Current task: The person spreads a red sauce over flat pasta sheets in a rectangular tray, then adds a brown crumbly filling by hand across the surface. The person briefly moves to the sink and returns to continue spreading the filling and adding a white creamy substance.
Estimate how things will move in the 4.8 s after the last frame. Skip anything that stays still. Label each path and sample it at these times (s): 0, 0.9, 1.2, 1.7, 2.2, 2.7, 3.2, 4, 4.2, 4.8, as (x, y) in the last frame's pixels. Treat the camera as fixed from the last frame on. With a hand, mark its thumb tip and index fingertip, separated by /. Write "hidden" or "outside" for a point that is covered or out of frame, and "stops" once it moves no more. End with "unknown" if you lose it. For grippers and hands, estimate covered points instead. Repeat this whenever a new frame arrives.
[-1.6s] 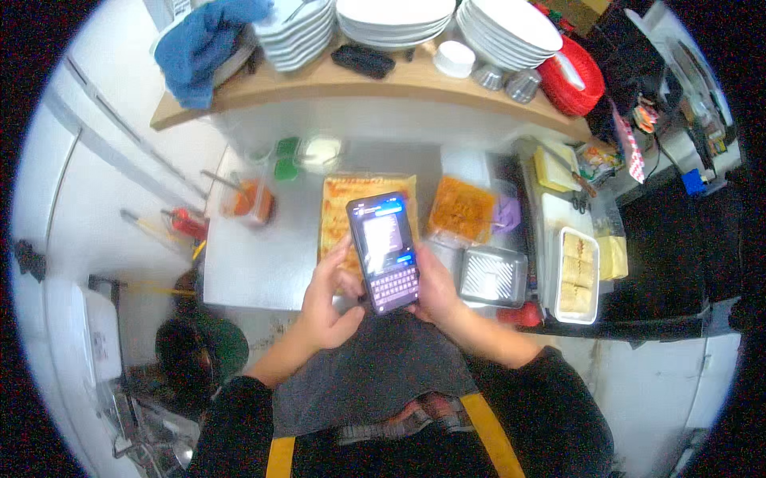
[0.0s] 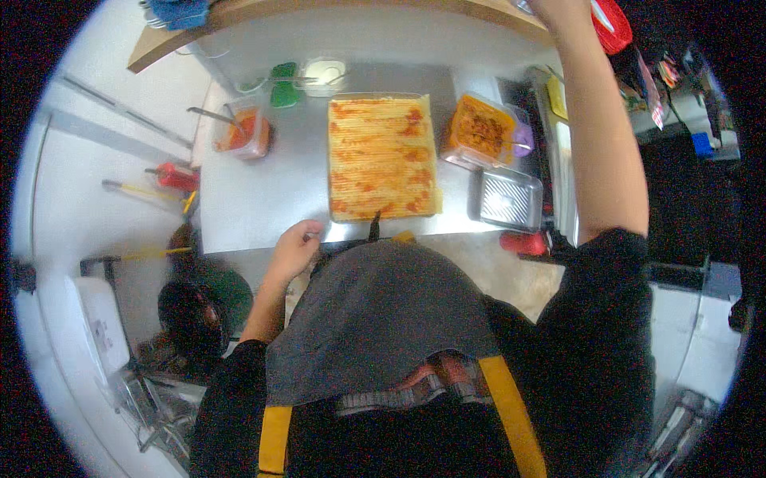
metal spoon: hidden hidden hidden hidden hidden (481, 138) (496, 140) (476, 141) (478, 133) (500, 126)
left hand: (315, 240)/(317, 229) (441, 172)/(431, 156) (442, 135)/(432, 132) (429, 135)/(426, 137) stops
right hand: outside (506, 144)/(499, 141) (492, 148)/(485, 145) (494, 142)/(490, 142) (485, 147)/(478, 145) (491, 141)/(488, 144) (513, 154)/(507, 152) (483, 145)/(493, 150) (491, 143)/(499, 150) (517, 136)/(514, 134)

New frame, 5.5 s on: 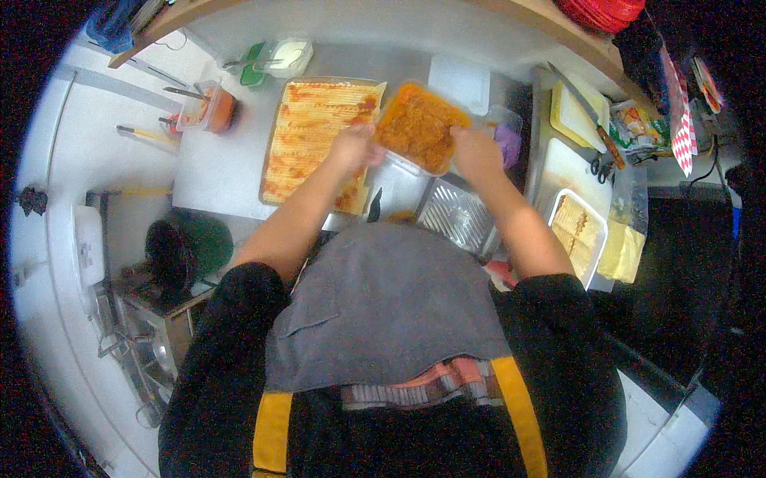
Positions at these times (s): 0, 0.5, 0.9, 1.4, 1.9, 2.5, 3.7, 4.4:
metal spoon: (443, 129) (428, 135) (426, 132) (428, 138) (429, 144) (362, 159) (313, 189) (316, 198)
left hand: (371, 125)/(373, 130) (370, 125)/(373, 131) (370, 125)/(373, 131) (370, 125)/(374, 131) (365, 136)/(368, 138) (290, 231)/(291, 226) (270, 201)/(273, 184) (287, 208)/(296, 190)
right hand: (461, 137)/(459, 136) (449, 144)/(446, 143) (444, 147)/(442, 148) (423, 154)/(418, 152) (443, 152)/(437, 150) (385, 175)/(377, 169) (328, 206)/(325, 194) (333, 211)/(327, 198)

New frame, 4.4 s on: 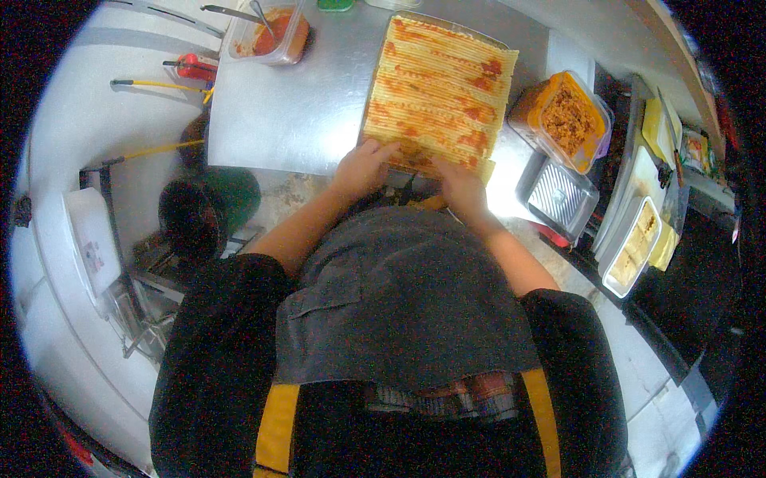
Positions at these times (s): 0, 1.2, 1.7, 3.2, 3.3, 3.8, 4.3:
metal spoon: (423, 158) (419, 160) (433, 168) (549, 144) (576, 135) (562, 131) (562, 138)
left hand: (384, 165)/(396, 145) (390, 171)/(399, 153) (384, 166)/(391, 149) (423, 144)/(424, 122) (465, 139)/(468, 109) (536, 130)/(534, 85) (516, 128)/(518, 90)
right hand: (445, 175)/(436, 158) (448, 180)/(436, 157) (455, 187)/(444, 168) (560, 179)/(558, 160) (586, 166)/(582, 151) (567, 150)/(560, 138) (578, 164)/(571, 153)

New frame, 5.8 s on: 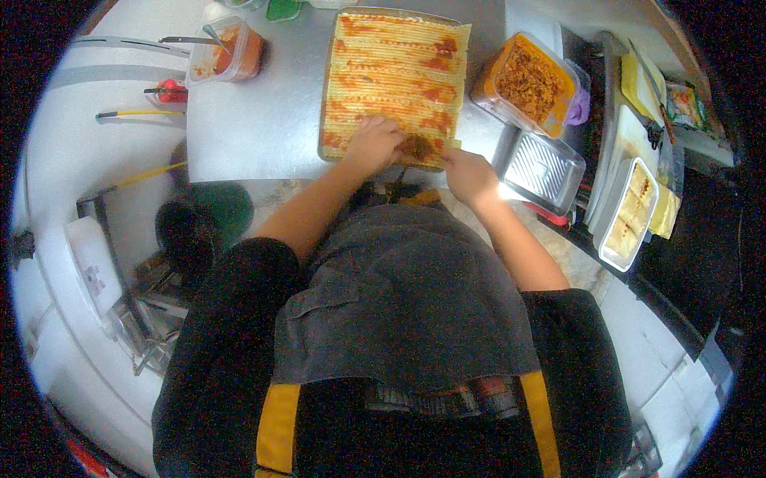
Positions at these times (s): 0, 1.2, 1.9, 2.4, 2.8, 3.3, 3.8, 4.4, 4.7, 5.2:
metal spoon: (431, 152) (426, 156) (427, 158) (399, 150) (389, 146) (412, 140) (543, 88) (525, 102) (534, 102) (400, 144)
left hand: (398, 154)/(404, 136) (370, 152)/(370, 135) (354, 157)/(358, 141) (353, 158)/(355, 139) (352, 161)/(356, 147) (347, 158)/(346, 142) (345, 150)/(343, 132) (335, 163)/(333, 144) (329, 157)/(328, 140) (358, 149)/(356, 131)
right hand: (450, 162)/(445, 158) (450, 173)/(437, 157) (449, 174)/(437, 157) (423, 169)/(413, 155) (415, 162)/(404, 148) (450, 159)/(439, 147) (559, 112)/(553, 103) (541, 110)/(531, 105) (559, 122)/(547, 112) (421, 149)/(413, 145)

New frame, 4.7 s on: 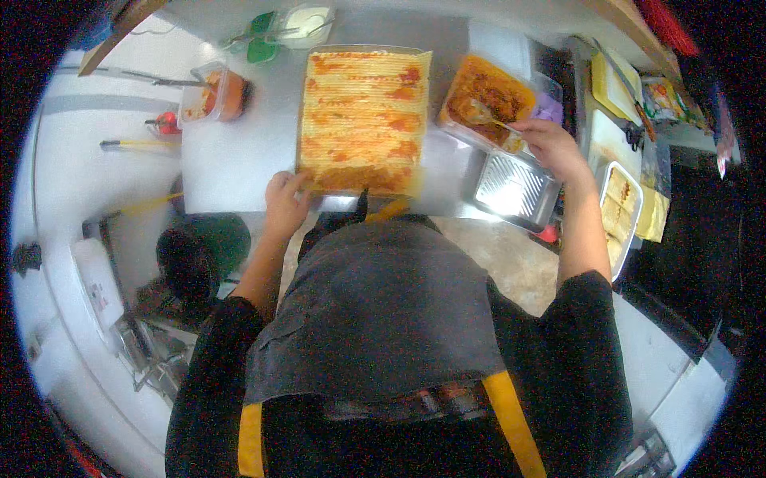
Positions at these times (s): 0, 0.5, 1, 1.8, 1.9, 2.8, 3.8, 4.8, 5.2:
metal spoon: (496, 121) (370, 175) (376, 177) (520, 109) (520, 105) (484, 123) (400, 138) (385, 145) (377, 154)
left hand: (307, 191)/(305, 175) (333, 182)/(329, 165) (345, 182)/(344, 172) (390, 153)/(385, 120) (403, 147)/(395, 111) (458, 127)/(447, 80) (311, 153)/(311, 128) (358, 159)/(361, 141) (348, 159)/(349, 134)
right hand: (522, 138)/(510, 129) (389, 178)/(383, 175) (399, 182)/(396, 180) (542, 133)/(538, 122) (539, 128)/(535, 117) (494, 135)/(486, 128) (421, 146)/(414, 143) (404, 158)/(401, 153) (400, 172)/(389, 156)

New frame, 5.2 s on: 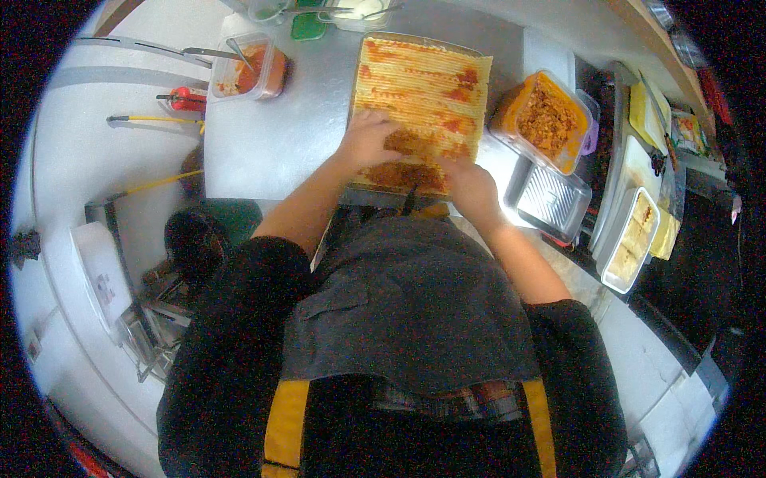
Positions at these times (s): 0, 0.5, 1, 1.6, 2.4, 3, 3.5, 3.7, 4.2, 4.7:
metal spoon: (432, 154) (430, 147) (430, 157) (443, 151) (427, 154) (410, 143) (428, 154) (431, 152) (559, 137) (542, 141)
left hand: (395, 153)/(398, 127) (396, 143)/(393, 130) (389, 144)/(394, 127) (408, 158)/(408, 131) (379, 148)/(380, 129) (375, 153)/(376, 129) (380, 155)/(381, 132) (384, 150)/(383, 130) (368, 148)/(365, 130) (345, 165)/(341, 149)
right hand: (454, 175)/(444, 157) (455, 168)/(446, 152) (452, 177)/(442, 163) (462, 172)/(454, 157) (451, 175)/(443, 162) (434, 163)/(425, 147) (446, 172)/(441, 163) (449, 172)/(445, 163) (577, 161)/(570, 149) (556, 151)/(549, 144)

